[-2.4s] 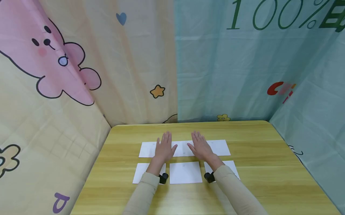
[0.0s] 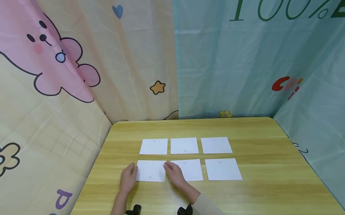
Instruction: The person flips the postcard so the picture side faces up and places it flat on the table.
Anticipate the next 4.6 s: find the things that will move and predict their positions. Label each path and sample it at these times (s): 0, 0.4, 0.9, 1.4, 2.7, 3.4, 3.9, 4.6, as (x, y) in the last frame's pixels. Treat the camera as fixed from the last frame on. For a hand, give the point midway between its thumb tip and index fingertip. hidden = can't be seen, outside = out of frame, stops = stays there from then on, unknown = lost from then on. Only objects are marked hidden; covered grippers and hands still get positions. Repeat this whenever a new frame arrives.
right hand: (163, 165) (163, 165) (164, 165) (164, 165) (162, 166) (162, 164) (160, 160) (160, 158)

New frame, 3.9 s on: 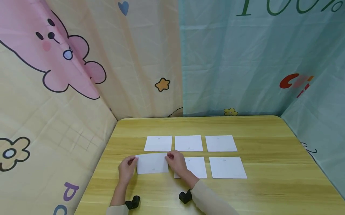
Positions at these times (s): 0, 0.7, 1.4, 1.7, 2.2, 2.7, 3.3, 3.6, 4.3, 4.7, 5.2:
blue and white postcard with bold lettering: (152, 164) (152, 162) (152, 163) (151, 163) (152, 164) (152, 167) (151, 171) (152, 169) (154, 168) stops
left hand: (135, 158) (135, 157) (133, 161) (133, 162) (134, 165) (133, 169) (134, 169) (136, 168) (139, 169) stops
right hand: (164, 157) (164, 156) (163, 160) (163, 162) (164, 164) (166, 166) (164, 170) stops

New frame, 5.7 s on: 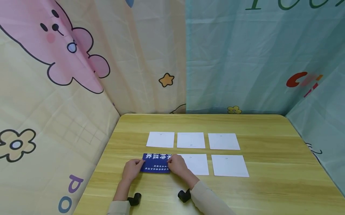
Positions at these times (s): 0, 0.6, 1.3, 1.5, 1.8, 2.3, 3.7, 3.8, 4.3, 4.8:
left hand: (142, 163) (139, 166) (140, 166) (141, 163) (151, 160) (164, 160) (171, 161) (172, 161) (173, 161) (175, 161)
right hand: (167, 165) (166, 164) (166, 166) (165, 165) (172, 163) (194, 164) (208, 161) stops

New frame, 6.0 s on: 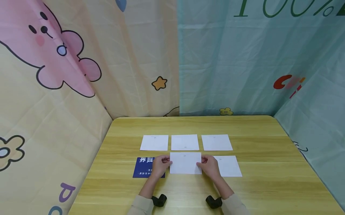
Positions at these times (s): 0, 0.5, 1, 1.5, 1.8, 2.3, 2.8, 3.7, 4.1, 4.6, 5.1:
right hand: (198, 163) (198, 162) (198, 161) (198, 158) (198, 157) (200, 156) (201, 158) (202, 164) (202, 168) (201, 168) (200, 166)

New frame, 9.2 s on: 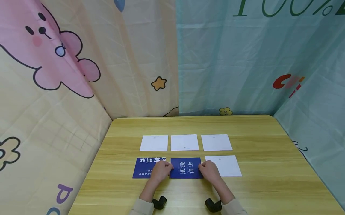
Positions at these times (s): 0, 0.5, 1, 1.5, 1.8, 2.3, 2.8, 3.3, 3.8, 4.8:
left hand: (171, 169) (171, 169) (182, 166) (193, 160) (198, 161) (200, 162) (202, 162) (205, 167) (206, 164) (209, 163)
right hand: (200, 170) (200, 170) (203, 167) (222, 161) (233, 160) (241, 160) (239, 160) (239, 160) (237, 163) (236, 165)

